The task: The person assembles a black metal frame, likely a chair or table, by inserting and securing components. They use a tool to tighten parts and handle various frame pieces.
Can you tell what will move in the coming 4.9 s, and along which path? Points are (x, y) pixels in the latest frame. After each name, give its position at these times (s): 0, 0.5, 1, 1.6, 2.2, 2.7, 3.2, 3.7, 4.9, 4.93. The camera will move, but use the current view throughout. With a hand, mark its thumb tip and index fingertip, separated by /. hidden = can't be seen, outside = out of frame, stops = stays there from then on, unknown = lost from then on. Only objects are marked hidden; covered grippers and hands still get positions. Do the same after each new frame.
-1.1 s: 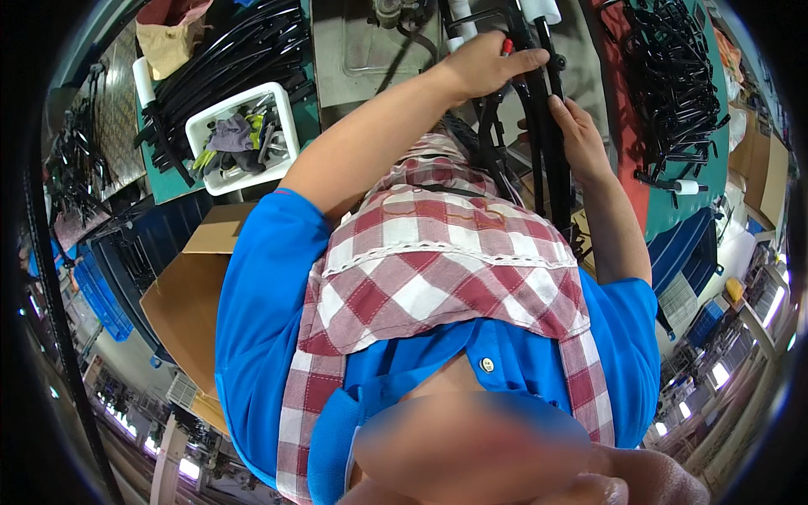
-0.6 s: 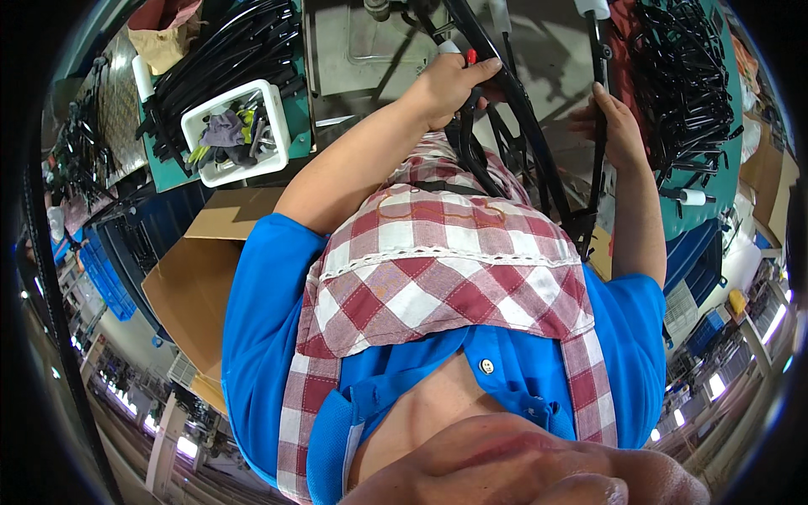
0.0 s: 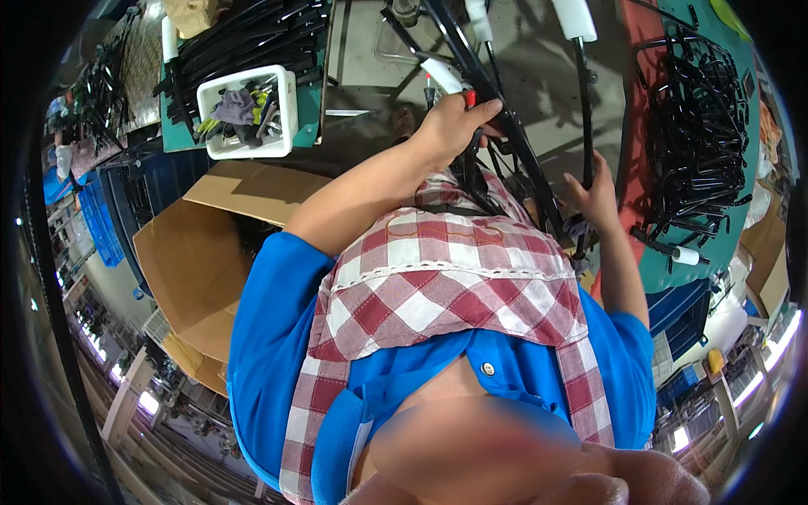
black folding metal tube frame: (513, 129) (516, 133) (515, 142) (506, 131) (514, 129) (507, 150) (506, 150) (535, 142) (517, 135) (516, 134)
left hand: (499, 105)/(502, 117) (507, 115)/(506, 124) (490, 101)/(490, 103) (464, 74)/(463, 71) (472, 71)/(475, 85) (477, 82)/(483, 94) (472, 100)/(481, 108) (483, 85)/(508, 101) (492, 74)/(482, 75) (490, 75)/(480, 75)
right hand: (567, 178)/(584, 150) (530, 200)/(542, 187) (542, 213)/(553, 204) (537, 225)/(553, 210) (541, 224)/(554, 199) (545, 206)/(543, 216) (541, 212)/(544, 216) (533, 238)/(560, 214) (557, 202)/(553, 212) (557, 203)/(553, 211)

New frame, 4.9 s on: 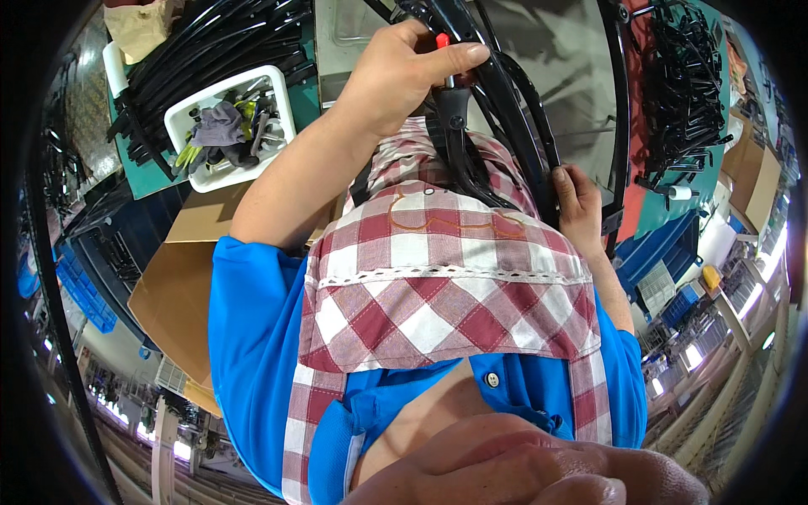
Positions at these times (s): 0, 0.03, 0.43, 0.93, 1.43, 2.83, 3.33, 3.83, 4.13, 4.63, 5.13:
black folding metal tube frame: (509, 111) (508, 111) (500, 115) (508, 109) (501, 111) (495, 102) (493, 86) (503, 56) (474, 64) (484, 43) (483, 43)
left hand: (484, 55)/(468, 54) (482, 56)/(466, 55) (461, 50)/(457, 46) (466, 45)/(469, 49) (466, 55)/(461, 60) (460, 38)/(448, 44) (444, 5)/(433, 22) outside outside outside outside
right hand: (554, 171)/(549, 179) (554, 171)/(549, 178) (542, 179)/(542, 176) (517, 197)/(543, 154) (524, 197)/(532, 148) (518, 194)/(530, 152) (516, 173)/(526, 124) (524, 135)/(533, 104) (494, 133)/(512, 116) (504, 111)/(520, 100) (501, 105)/(520, 97)

